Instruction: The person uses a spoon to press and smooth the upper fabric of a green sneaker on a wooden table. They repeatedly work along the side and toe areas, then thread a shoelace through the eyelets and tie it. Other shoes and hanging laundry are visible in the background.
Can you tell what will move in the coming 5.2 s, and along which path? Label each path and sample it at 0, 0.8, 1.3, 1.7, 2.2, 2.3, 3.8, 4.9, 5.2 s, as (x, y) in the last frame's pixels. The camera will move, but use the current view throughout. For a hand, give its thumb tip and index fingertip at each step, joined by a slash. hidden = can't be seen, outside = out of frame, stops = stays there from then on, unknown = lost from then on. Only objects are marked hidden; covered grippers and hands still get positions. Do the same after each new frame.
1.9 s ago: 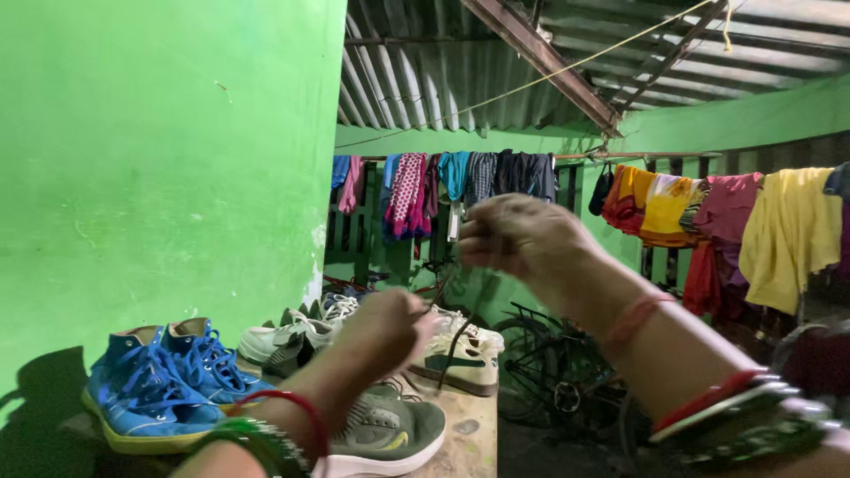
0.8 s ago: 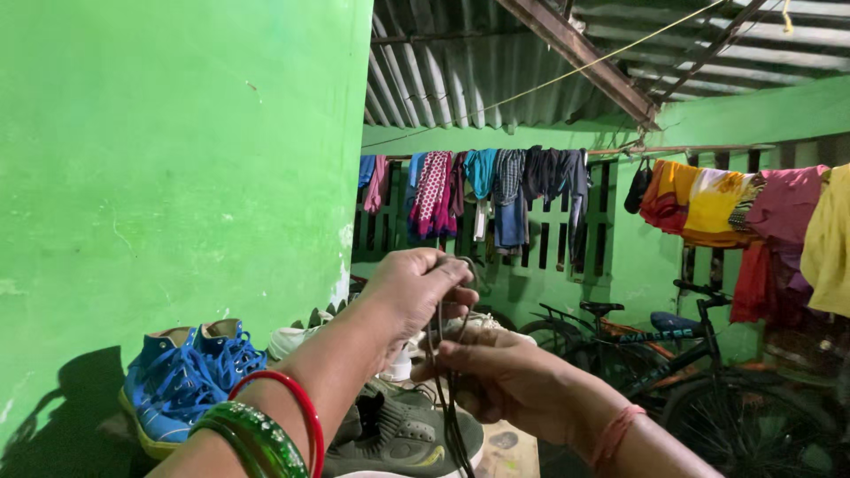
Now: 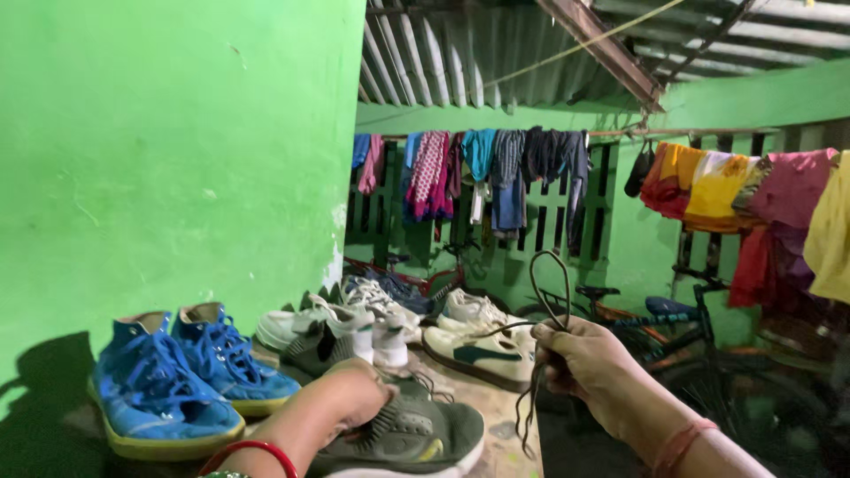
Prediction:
olive green knit sneaker: (394, 432) (395, 466) (394, 468) (392, 469) (393, 472) (383, 471) (408, 450) stops
olive green shoelace: (545, 339) (461, 394) (500, 445) (496, 445) (501, 445) (494, 439) (478, 425) stops
left hand: (394, 390)/(374, 387) (400, 444)/(373, 437) (392, 444)/(356, 447) (393, 445)/(360, 445) (389, 444)/(366, 437) (391, 440)/(371, 436) (410, 431)/(387, 432) stops
right hand: (538, 326)/(539, 337) (470, 395)/(490, 377) (422, 436)/(441, 427) (420, 433)/(441, 431) (418, 439)/(441, 424) (419, 426)/(446, 404) (519, 442)/(553, 448) (523, 449)/(553, 475) (524, 449)/(555, 476)

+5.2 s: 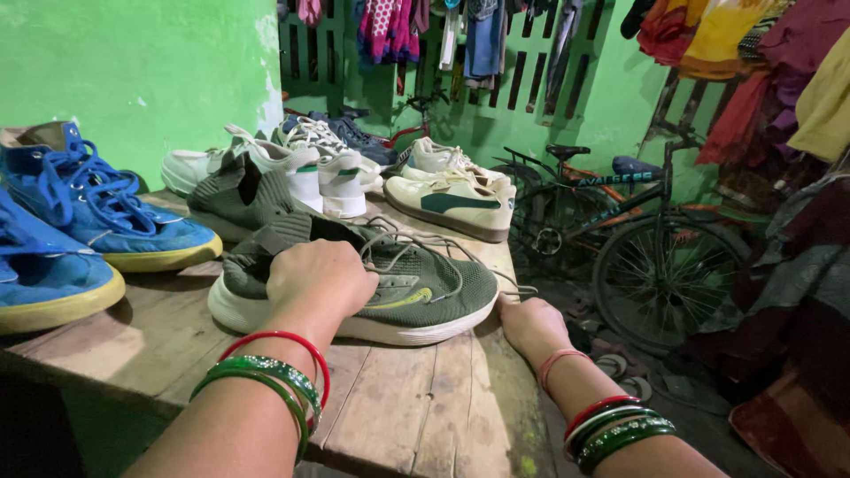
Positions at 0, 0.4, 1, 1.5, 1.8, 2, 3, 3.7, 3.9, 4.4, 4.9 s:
olive green knit sneaker: (367, 289) (367, 287) (365, 284) (362, 290) (361, 288) (358, 285) (362, 319) (368, 326) (363, 324) (368, 333) (372, 335)
olive green shoelace: (454, 266) (454, 266) (454, 266) (432, 253) (430, 249) (435, 245) (442, 255) (437, 258) (437, 250) stops
left hand: (371, 276)/(340, 275) (370, 276)/(341, 277) (363, 269)/(344, 271) (366, 244)/(346, 249) (365, 242)/(351, 253) (370, 242)/(357, 260) (374, 290)/(363, 310) (386, 304)/(375, 321) (386, 306)/(374, 324) (393, 314)/(377, 331) (393, 316)/(381, 331)
right hand: (498, 289)/(525, 314) (501, 291)/(528, 315) (503, 270)/(517, 273) (419, 264)/(444, 253) (424, 258)/(434, 251) (397, 253)/(406, 222) (385, 272)/(408, 264) (387, 276)/(404, 270) (384, 275)/(403, 269) (390, 278)/(408, 272) (391, 279)/(411, 274)

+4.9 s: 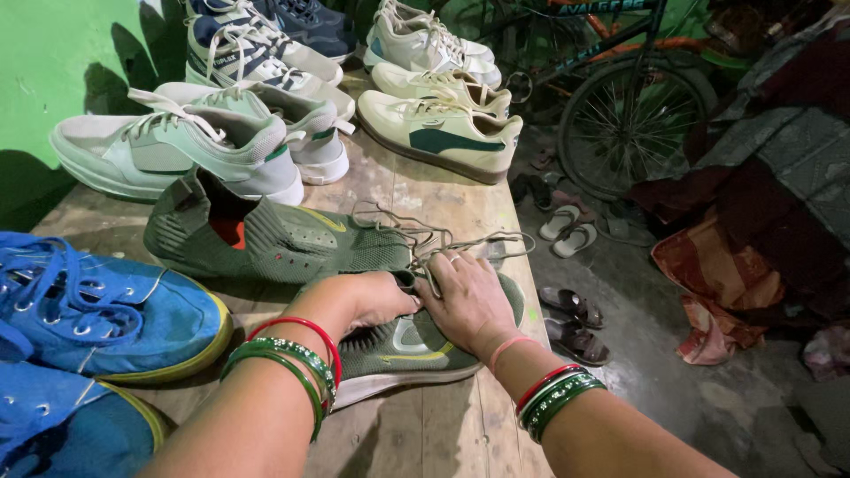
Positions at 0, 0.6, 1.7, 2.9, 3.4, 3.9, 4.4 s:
olive green knit sneaker: (401, 340) (401, 337) (393, 316) (417, 287) (429, 313) (401, 327) (434, 358)
olive green shoelace: (467, 247) (475, 245) (468, 245) (533, 245) (554, 243) (482, 209) (501, 265)
left hand: (416, 307)/(402, 317) (424, 306)/(412, 316) (418, 281)/(416, 299) (431, 263)/(420, 277) (426, 246)/(392, 234) (410, 256)/(376, 242) (404, 286)/(398, 269)
right hand: (417, 286)/(437, 275) (422, 284)/(440, 274) (417, 261)/(435, 260) (440, 241)/(460, 239) (459, 253)/(478, 230) (519, 179)/(500, 180) (524, 197)/(509, 190)

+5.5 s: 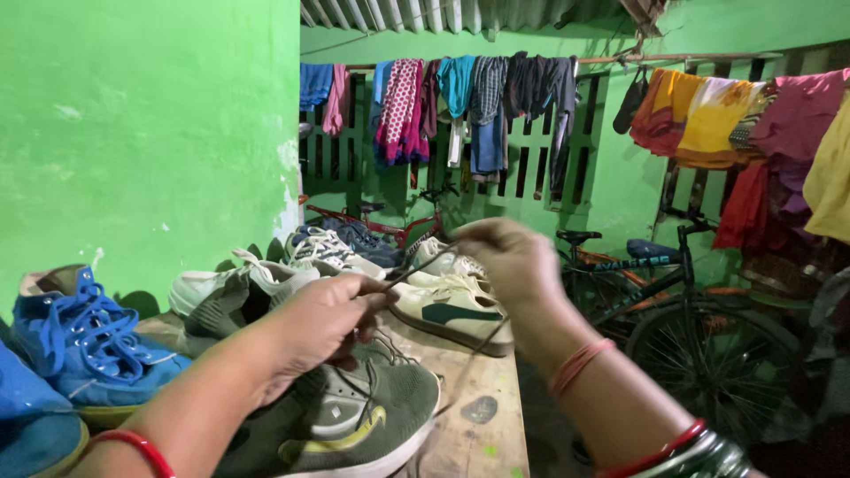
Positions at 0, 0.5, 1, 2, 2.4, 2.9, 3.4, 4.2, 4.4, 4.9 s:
olive green knit sneaker: (332, 418) (332, 418) (332, 418) (320, 417) (316, 419) (313, 377) (323, 392) (345, 374) (334, 391) (322, 393)
olive green shoelace: (445, 285) (439, 320) (451, 370) (462, 410) (486, 396) (492, 401) (486, 405) (482, 393) (482, 403) (489, 407)
left hand: (380, 299)/(390, 304) (330, 283)/(324, 291) (355, 307)/(352, 305) (343, 365)/(308, 401) (341, 382)/(336, 385) (351, 385)/(351, 366) (361, 339)/(328, 366) (350, 330)/(344, 325) (370, 323)/(342, 324) (366, 343)/(352, 339)
right hand: (465, 246)/(459, 236) (452, 252)/(464, 232) (393, 291)/(383, 297) (449, 336)/(466, 337) (422, 337)/(420, 335) (398, 361)/(413, 332) (384, 380)/(400, 336) (385, 379)/(388, 358) (396, 371)/(399, 347) (405, 367)/(409, 358)

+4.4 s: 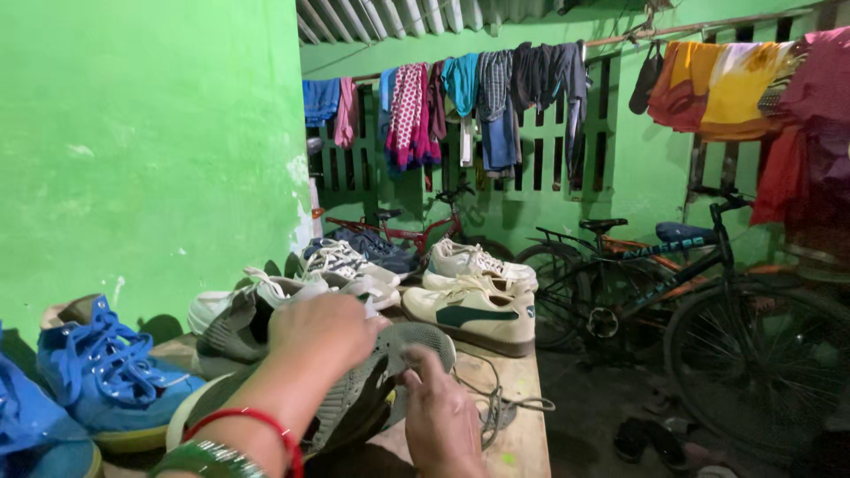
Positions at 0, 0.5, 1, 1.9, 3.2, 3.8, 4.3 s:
olive green knit sneaker: (339, 396) (329, 398) (304, 389) (318, 385) stops
left hand: (378, 327)/(351, 329) (375, 347)/(362, 343) (382, 357)/(361, 342) (383, 359)/(361, 334) (382, 367)/(373, 329) (382, 367)/(371, 331) (380, 365)/(371, 336)
right hand: (407, 374)/(410, 349) (417, 368)/(421, 359) (415, 343)/(416, 340) (395, 356)/(402, 358) stops

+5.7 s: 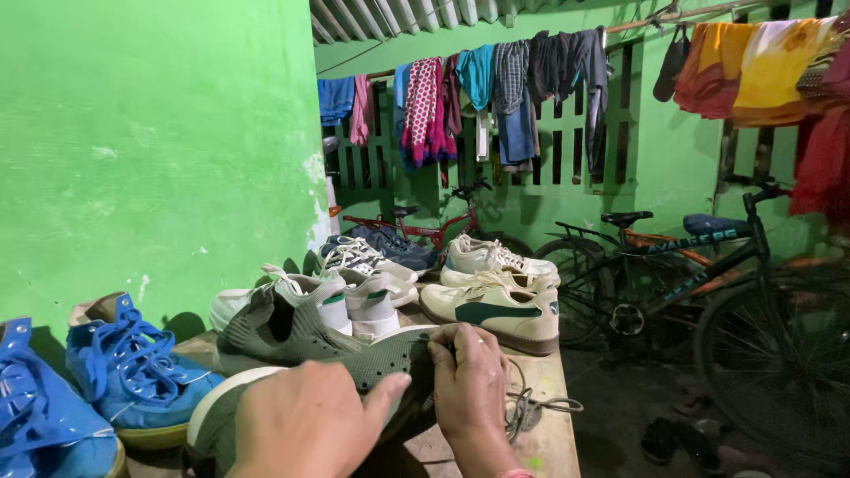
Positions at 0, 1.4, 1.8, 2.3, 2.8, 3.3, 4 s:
olive green knit sneaker: (339, 392) (347, 393) (345, 395) (360, 394) stops
olive green shoelace: (527, 402) (512, 390) (515, 393) stops
left hand: (397, 387)/(331, 416) (396, 348)/(372, 321) (386, 346)/(376, 319) (402, 352)/(399, 285) (392, 356)/(376, 301) (392, 319)/(382, 306) (395, 315)/(382, 301)
right hand: (433, 346)/(440, 342) (403, 363)/(401, 366) (402, 365)/(405, 374) (406, 377)/(406, 373) (415, 378)/(414, 373) (411, 381)/(416, 374) (405, 385)/(406, 380)

